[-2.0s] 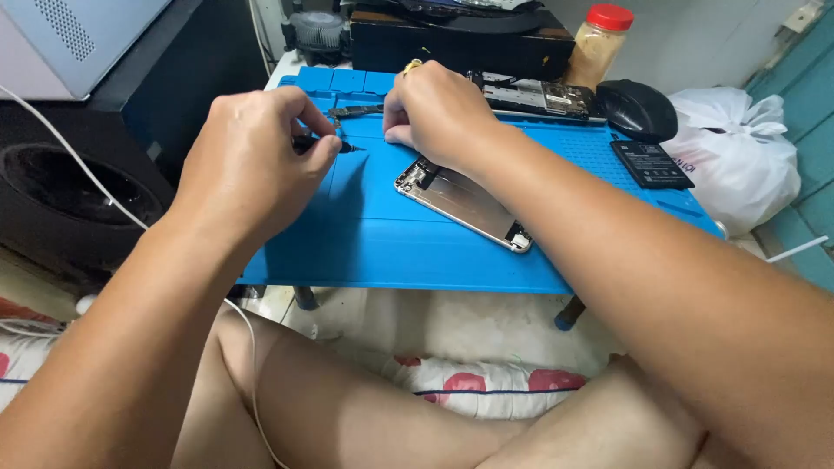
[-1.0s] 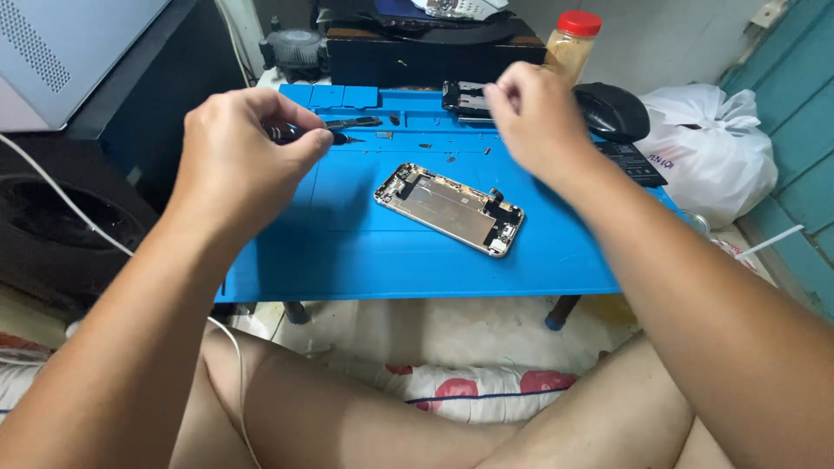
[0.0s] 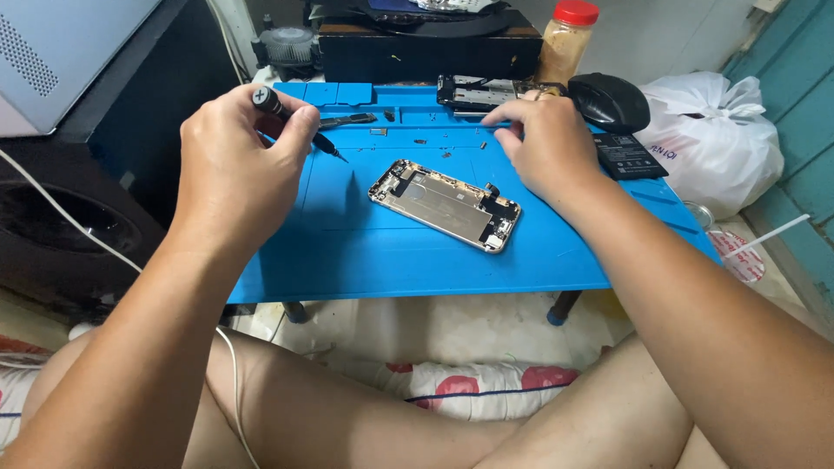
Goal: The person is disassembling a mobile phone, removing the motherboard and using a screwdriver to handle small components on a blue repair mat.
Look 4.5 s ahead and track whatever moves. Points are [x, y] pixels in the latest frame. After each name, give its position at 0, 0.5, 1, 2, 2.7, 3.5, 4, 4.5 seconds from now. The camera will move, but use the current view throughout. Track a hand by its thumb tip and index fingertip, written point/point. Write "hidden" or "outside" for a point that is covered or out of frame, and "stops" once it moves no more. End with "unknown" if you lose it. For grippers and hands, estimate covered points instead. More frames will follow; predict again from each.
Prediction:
black precision screwdriver: [302, 128] [311, 131] [304, 127] [287, 141] [268, 132] [341, 113] [332, 136] [346, 131]
left hand: [307, 107]/[315, 127] [315, 111]/[323, 133] [306, 107]/[313, 124] [282, 120]/[291, 129] [249, 116]/[268, 120] [391, 95]/[346, 145] [411, 163]/[413, 158] [428, 150]/[424, 148]
right hand: [499, 129]/[484, 124] [499, 127]/[482, 127] [480, 132]/[476, 132] [504, 132]/[505, 147] [354, 128]/[381, 147] [359, 205]/[377, 216] [370, 248]/[376, 285] [369, 227]/[369, 271]

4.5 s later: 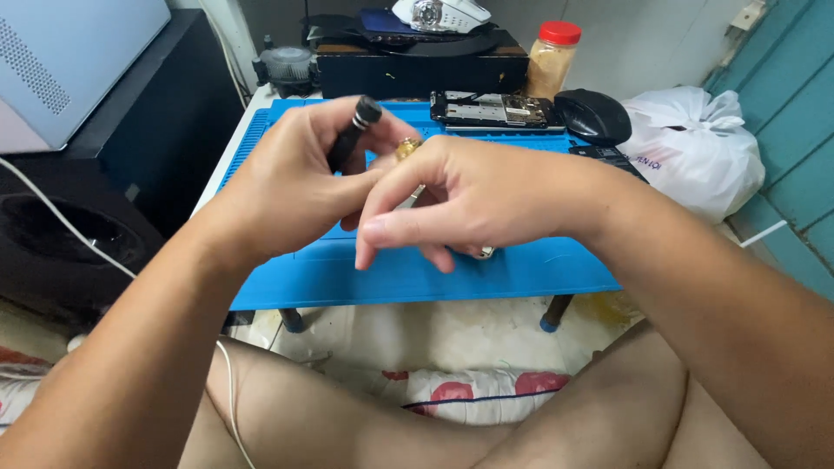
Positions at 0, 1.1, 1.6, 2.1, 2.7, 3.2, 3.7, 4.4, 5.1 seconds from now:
black precision screwdriver: [344, 146] [301, 144] [288, 137] stops
opened metal phone housing: [446, 214] [434, 215] [437, 209] [431, 205] stops
left hand: [421, 162]/[417, 160] [279, 78]/[320, 146] [293, 127]/[291, 118] [285, 118]/[294, 123] stops
right hand: [365, 234]/[365, 275] [424, 254]/[418, 187] [445, 232]/[439, 171] [424, 224]/[424, 195] [389, 213]/[394, 206] [380, 203]/[388, 200] [374, 218]/[395, 203] [383, 224]/[390, 188] [384, 221]/[390, 199]

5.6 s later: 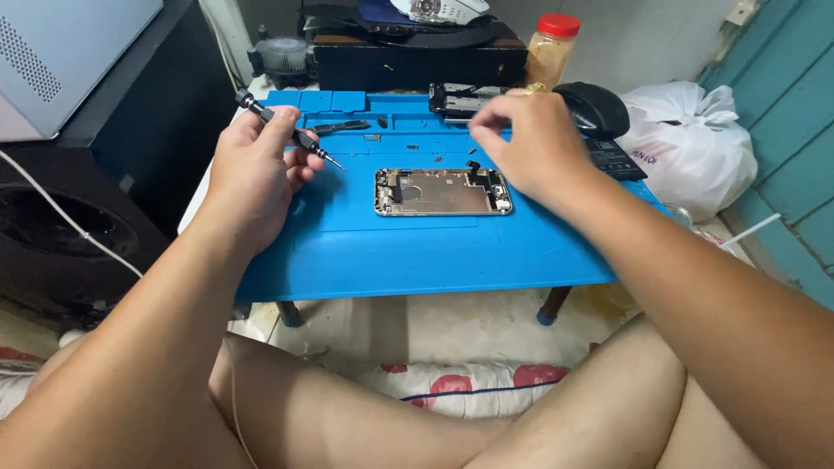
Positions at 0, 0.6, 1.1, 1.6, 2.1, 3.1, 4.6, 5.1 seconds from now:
black precision screwdriver: [291, 132] [289, 131] [287, 148] [322, 158] [321, 157] [314, 157] [296, 147] [294, 148]
tiny metal bracket: [438, 158] [434, 159] [388, 112] [369, 149] [360, 156] [414, 168] [398, 174] [383, 180]
left hand: [292, 106]/[299, 114] [290, 108]/[299, 118] [322, 119]/[317, 130] [360, 150]/[356, 162] [353, 150]/[355, 163] [346, 130]/[346, 163] [338, 123]/[339, 119] [333, 116]/[332, 117]
right hand: [478, 129]/[474, 130] [428, 161]/[446, 160] [390, 98]/[393, 122] [371, 143]/[374, 169] [365, 161]/[362, 176] [425, 163]/[428, 168] [406, 164]/[404, 170] [393, 174]/[395, 183]

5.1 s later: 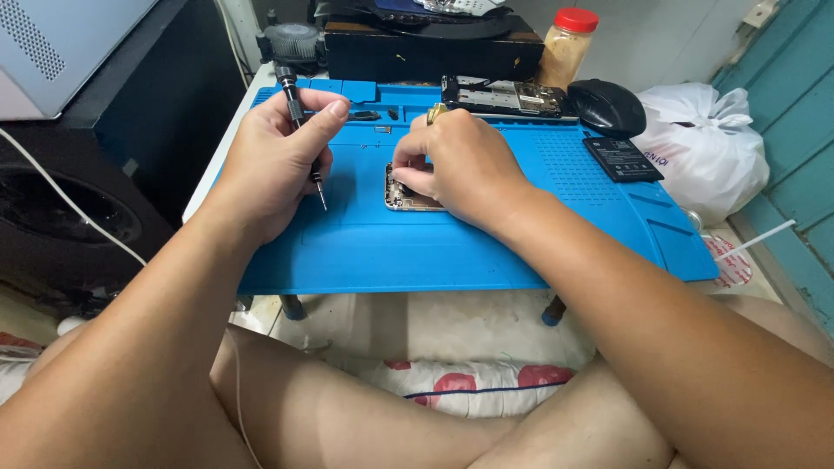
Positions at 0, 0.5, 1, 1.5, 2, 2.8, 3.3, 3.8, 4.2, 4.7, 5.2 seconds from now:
black precision screwdriver: [305, 137] [305, 137] [303, 135] [303, 137] [311, 111] [327, 120] [326, 119] [340, 119] [344, 121] stops
left hand: [346, 105]/[344, 107] [346, 106]/[344, 108] [329, 98]/[341, 108] [327, 96]/[339, 105] [320, 113]/[325, 99] [342, 126]/[345, 103] [343, 123]/[343, 102] [357, 124]/[361, 104] [360, 129]/[365, 109] stops
right hand: [405, 167]/[406, 177] [407, 171]/[406, 177] [396, 195]/[403, 178] [397, 199]/[392, 190] [397, 198]/[392, 187] [405, 191]/[403, 177] [415, 154]/[410, 144] [413, 155]/[409, 145] [412, 154]/[410, 154] stops

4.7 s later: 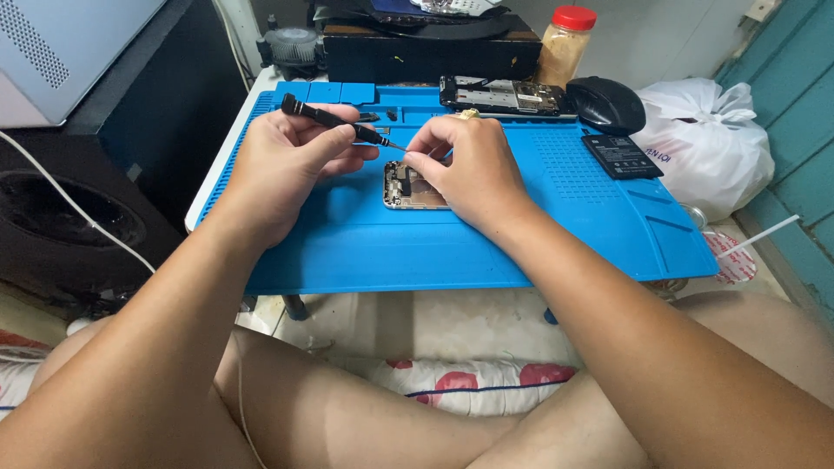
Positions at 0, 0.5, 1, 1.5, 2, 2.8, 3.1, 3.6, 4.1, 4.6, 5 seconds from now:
black precision screwdriver: [341, 125] [344, 126] [341, 123] [336, 122] [333, 109] [361, 112] [386, 117] [403, 109] [396, 107] stops
left hand: [359, 133]/[363, 113] [361, 133]/[365, 114] [354, 126]/[359, 111] [348, 123]/[352, 110] [343, 111]/[318, 79] [372, 123]/[341, 54] [386, 124]/[382, 51] [406, 108]/[415, 45] [402, 106]/[404, 51] stops
right hand: [411, 156]/[409, 157] [413, 158]/[409, 159] [413, 184]/[408, 184] [404, 204]/[398, 186] stops

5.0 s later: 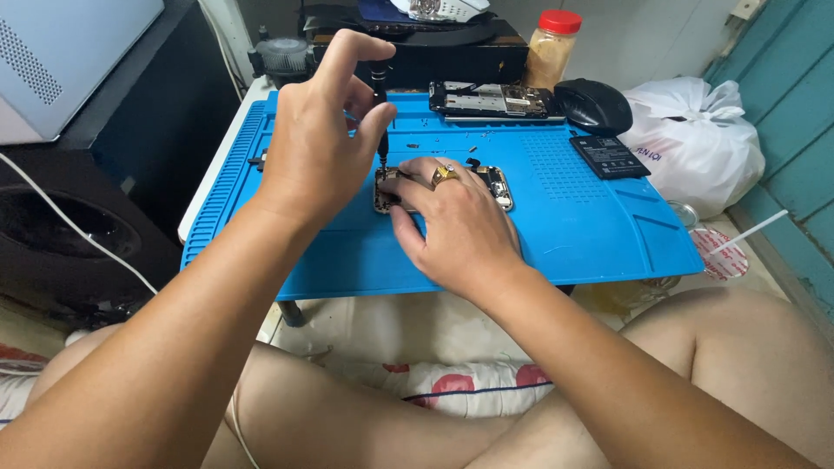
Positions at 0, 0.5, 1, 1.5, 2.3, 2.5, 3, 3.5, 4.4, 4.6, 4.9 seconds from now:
black precision screwdriver: [380, 115] [301, 134] [310, 146] [331, 128] [350, 122] [365, 121] [382, 114] stops
left hand: [384, 111]/[386, 54] [286, 110]/[262, 78] [297, 117]/[277, 89] [323, 102]/[293, 66] [349, 104]/[328, 63] [364, 107]/[354, 59] [373, 115]/[390, 49] [373, 126]/[383, 50] [372, 132]/[390, 45] [376, 129]/[383, 47] [372, 138]/[384, 48]

